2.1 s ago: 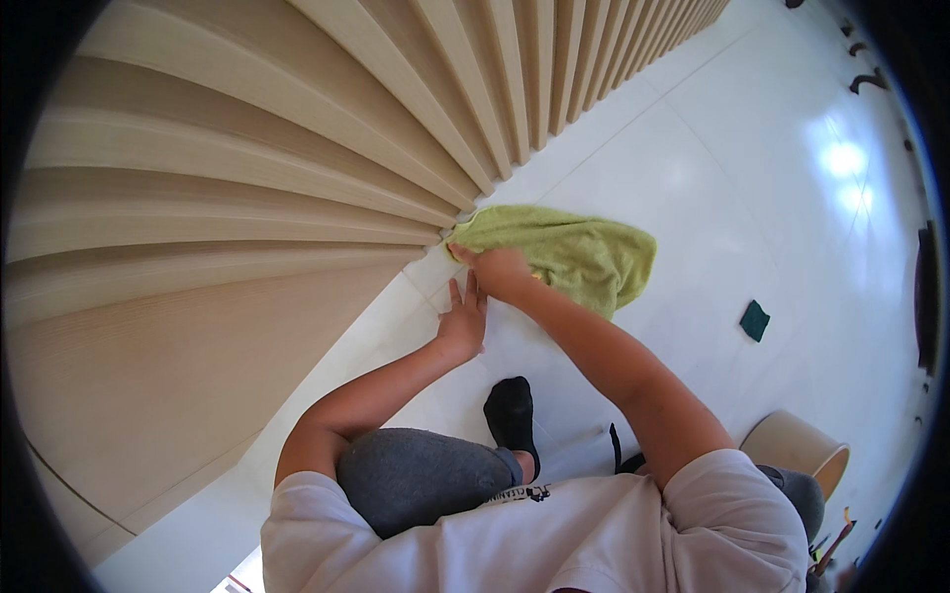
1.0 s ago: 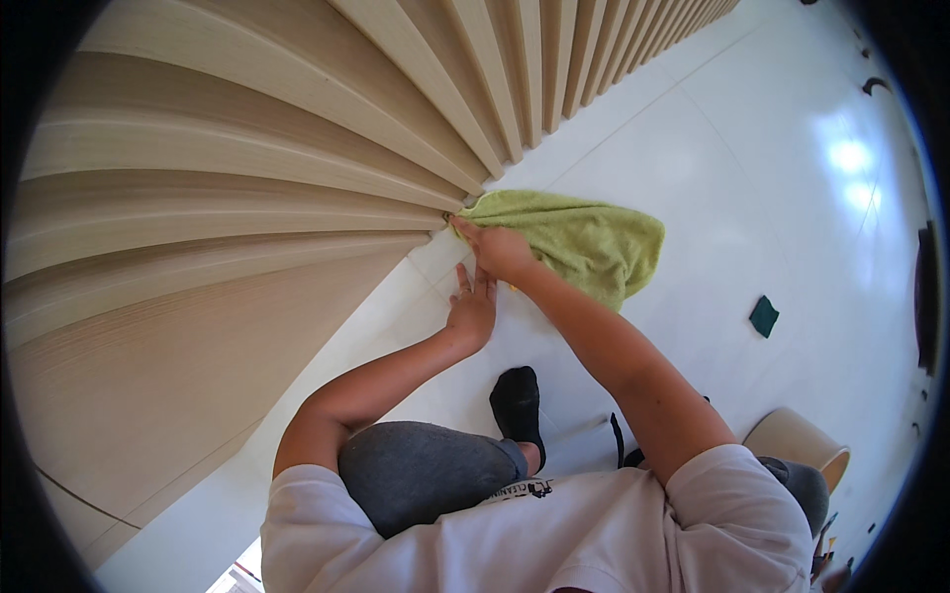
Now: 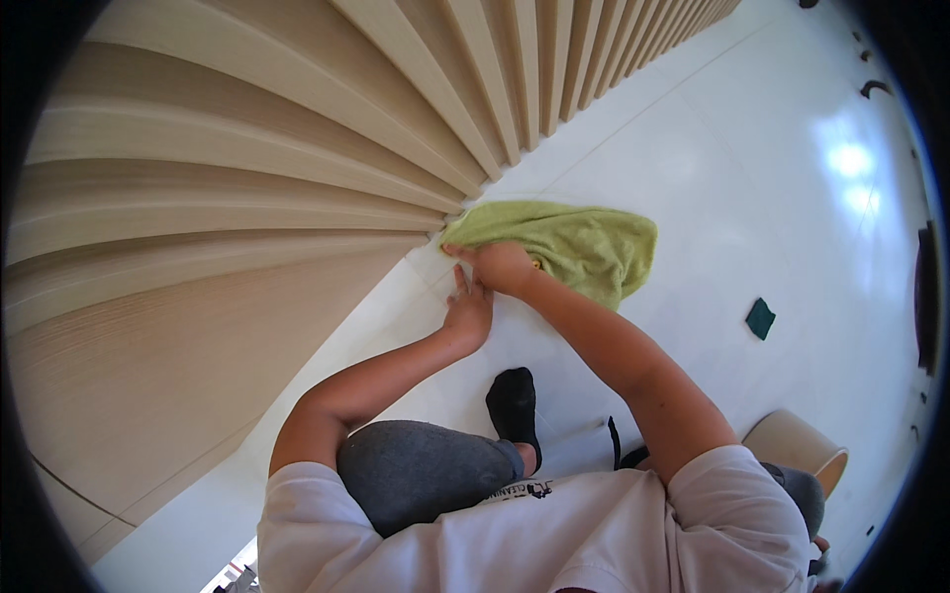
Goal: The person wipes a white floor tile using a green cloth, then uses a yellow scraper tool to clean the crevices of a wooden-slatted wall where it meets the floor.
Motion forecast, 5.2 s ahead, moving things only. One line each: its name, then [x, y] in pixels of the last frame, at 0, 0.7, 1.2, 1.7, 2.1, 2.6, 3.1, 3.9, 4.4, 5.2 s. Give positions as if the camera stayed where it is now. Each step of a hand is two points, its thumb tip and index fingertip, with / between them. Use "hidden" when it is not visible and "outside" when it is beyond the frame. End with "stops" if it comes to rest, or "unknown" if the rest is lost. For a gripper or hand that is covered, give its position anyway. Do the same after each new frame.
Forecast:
light green cloth: [572, 248] [562, 248] [559, 251] [544, 254] [550, 249] [557, 258] [565, 261] [541, 243] [532, 242] [541, 228]
yellow scraper tool: [531, 264] [527, 264] [518, 270] [496, 276] [508, 269] [514, 309] [530, 275] [533, 259] [542, 254] [555, 255]
left hand: [480, 336]/[479, 276] [471, 326]/[480, 292] [473, 327]/[481, 298] [469, 331]/[472, 302] [474, 376]/[478, 323] [478, 391]/[486, 333] [480, 326]/[457, 311] [472, 259]/[475, 220] [477, 264]/[481, 226] [482, 270]/[491, 234]
right hand: [478, 271]/[449, 240] [469, 263]/[439, 252] [458, 274]/[429, 266] [439, 279]/[412, 266] [443, 271]/[412, 261] [500, 304]/[473, 283] [524, 283]/[519, 251] [509, 216]/[488, 185] [510, 214]/[484, 189] [520, 220]/[493, 194]

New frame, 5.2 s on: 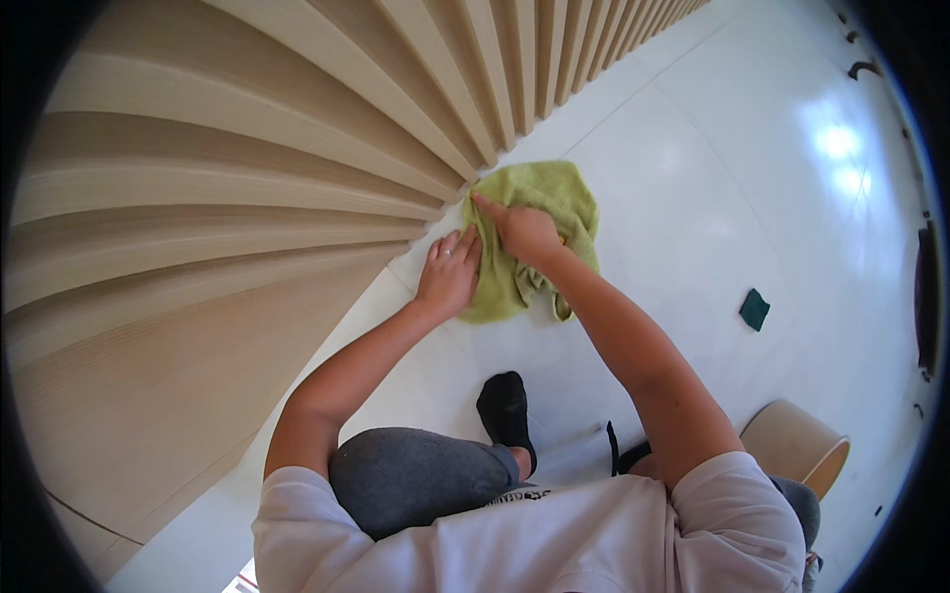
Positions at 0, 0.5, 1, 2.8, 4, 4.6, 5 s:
light green cloth: [527, 230] [527, 232] [512, 230] [512, 240] [496, 248] [499, 249] [534, 293]
yellow scraper tool: [542, 256] [551, 256] hidden [518, 259] [504, 267] [503, 264] [521, 333]
left hand: [469, 274]/[477, 238] [469, 294]/[474, 258] [463, 294]/[464, 259] [452, 303]/[444, 261] [446, 317]/[431, 273] [442, 319]/[429, 277] [478, 371]/[484, 349]
right hand: [506, 222]/[477, 197] [496, 247]/[462, 227] [492, 242]/[458, 224] [460, 248]/[430, 226] [449, 265]/[417, 244] [446, 260]/[412, 244] [507, 336]/[475, 321]

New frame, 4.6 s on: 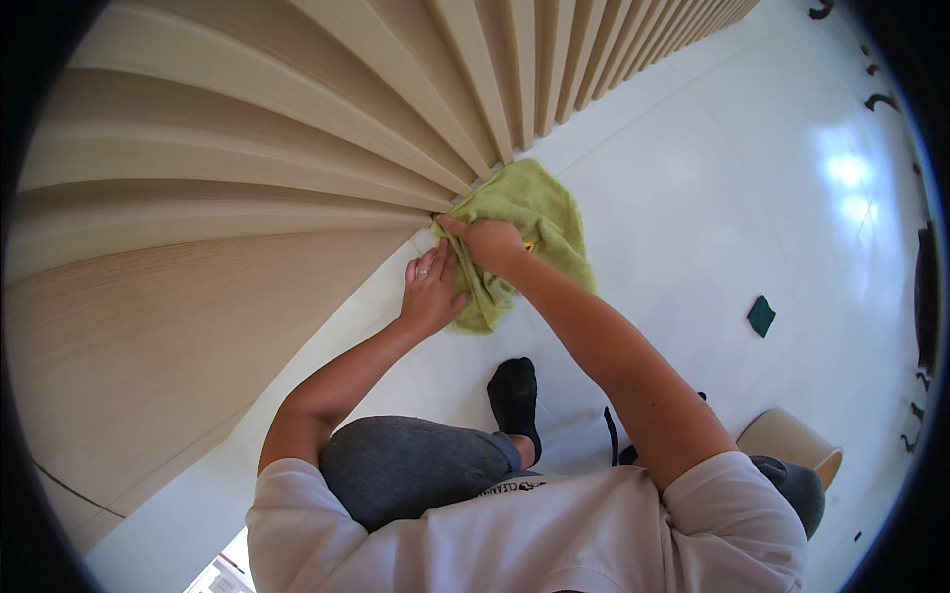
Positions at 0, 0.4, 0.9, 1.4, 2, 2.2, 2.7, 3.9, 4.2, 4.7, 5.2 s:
light green cloth: [524, 231] [554, 277] [649, 261] [648, 169] [639, 157] [642, 157] [623, 158] [659, 179] [642, 179] [642, 161] [643, 162]
yellow scraper tool: [527, 246] [539, 315] [683, 269] [663, 226] [636, 174] [634, 175] [629, 179] [654, 213] [638, 158] [635, 174] hidden
left hand: [461, 296]/[452, 253] [493, 350]/[501, 329] [534, 282]/[542, 233] [561, 190]/[517, 159] [554, 196]/[516, 170] [561, 199]/[521, 172] [559, 200]/[519, 172] [552, 203]/[520, 171] [559, 198]/[523, 172] stops
right hand: [471, 237]/[438, 219] [525, 317]/[496, 300] [676, 265]/[685, 239] [604, 148]/[591, 113] [594, 144]/[575, 112] [598, 145]/[585, 112] [601, 135]/[575, 107] [643, 192]/[622, 163] [635, 147]/[630, 119] [595, 139]/[577, 110] [606, 162]/[591, 124]

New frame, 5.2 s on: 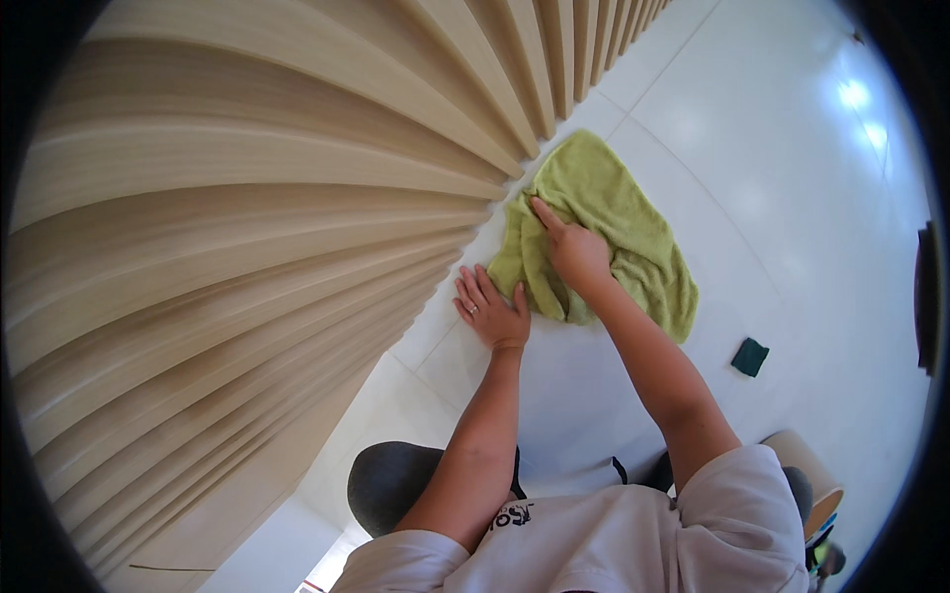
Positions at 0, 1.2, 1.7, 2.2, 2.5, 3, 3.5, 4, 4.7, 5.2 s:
light green cloth: [597, 228] [588, 222] [591, 225] [579, 222] [581, 221] [584, 222] [581, 217] [588, 217] [586, 216] [587, 206]
yellow scraper tool: hidden [574, 257] [580, 249] [586, 242] hidden hidden hidden hidden hidden hidden
right hand: [556, 239]/[532, 200] [540, 215]/[510, 185] [565, 197]/[540, 163] [546, 193]/[523, 166] [554, 191]/[531, 165] [582, 183]/[563, 155] [582, 182]/[557, 153] [578, 184]/[555, 145] [592, 179]/[573, 147] [584, 156]/[566, 122]

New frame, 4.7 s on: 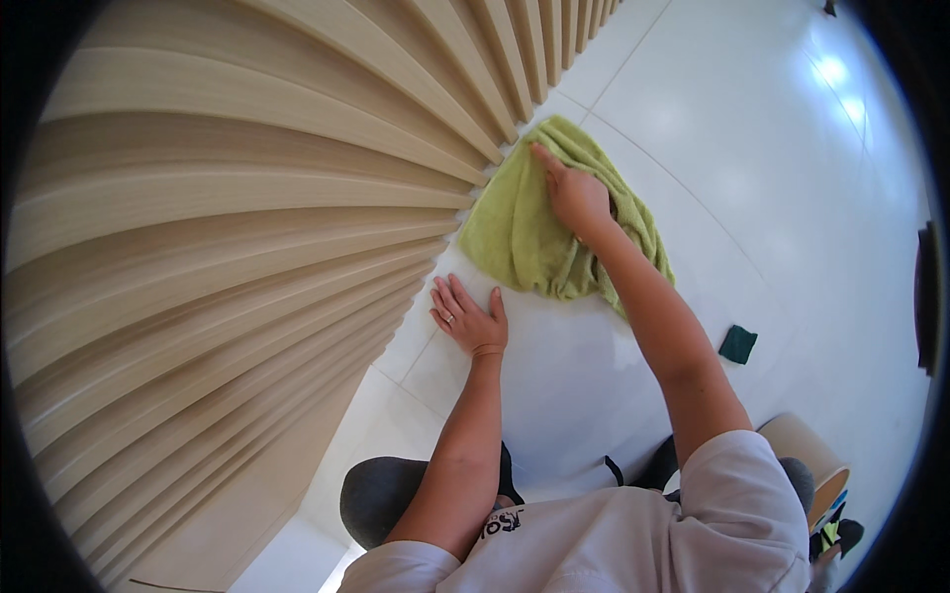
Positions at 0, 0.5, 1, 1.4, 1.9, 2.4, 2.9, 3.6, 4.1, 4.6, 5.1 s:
light green cloth: [555, 216] [556, 206] [553, 204] [555, 203] [558, 203] [554, 203] [562, 192] stops
yellow scraper tool: hidden hidden [569, 209] [572, 208] [576, 207] [579, 206] [587, 187] [594, 188] [600, 188] [606, 187] [613, 185]
right hand: [558, 179]/[537, 149] [548, 157]/[528, 125] [549, 153]/[520, 125] [555, 160]/[524, 128] [558, 160]/[530, 122] [554, 157]/[526, 129] [558, 130]/[538, 106] [563, 137]/[543, 110] [573, 136]/[546, 112] [568, 141]/[541, 115] [567, 139]/[537, 109]

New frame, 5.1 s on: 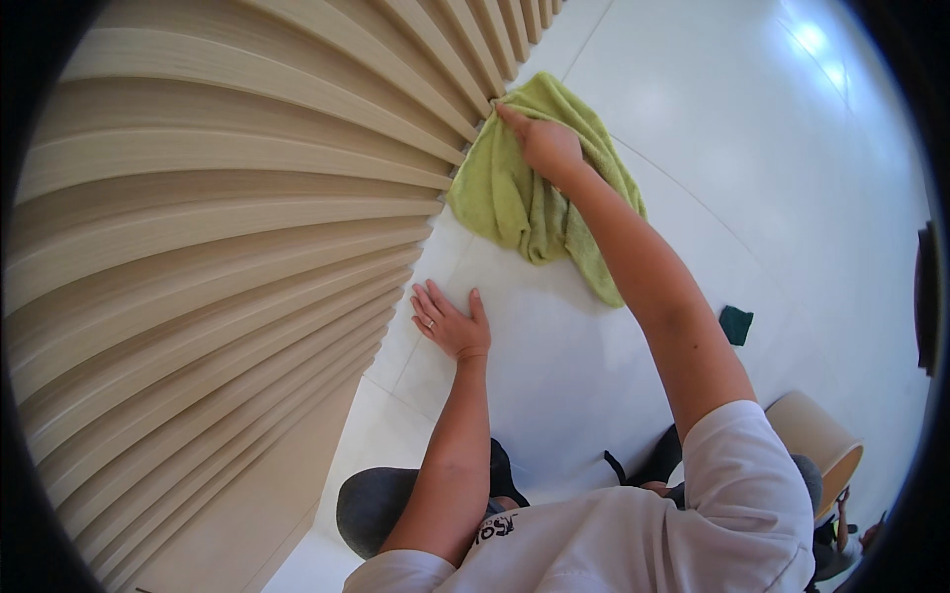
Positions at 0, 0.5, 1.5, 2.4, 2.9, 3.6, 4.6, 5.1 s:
light green cloth: [534, 184] [543, 187] [546, 166] [533, 161] [554, 133] [559, 135] [570, 135] [556, 140]
yellow scraper tool: [583, 173] [590, 170] [585, 160] [607, 124] [619, 106] [590, 104] [597, 98] [603, 108]
right hand: [530, 131]/[496, 105] [544, 131]/[503, 121] [542, 111]/[511, 86] [560, 102]/[534, 74] [567, 73]/[538, 48] [565, 80]/[532, 56] [574, 81]/[544, 61] [550, 96]/[522, 76]

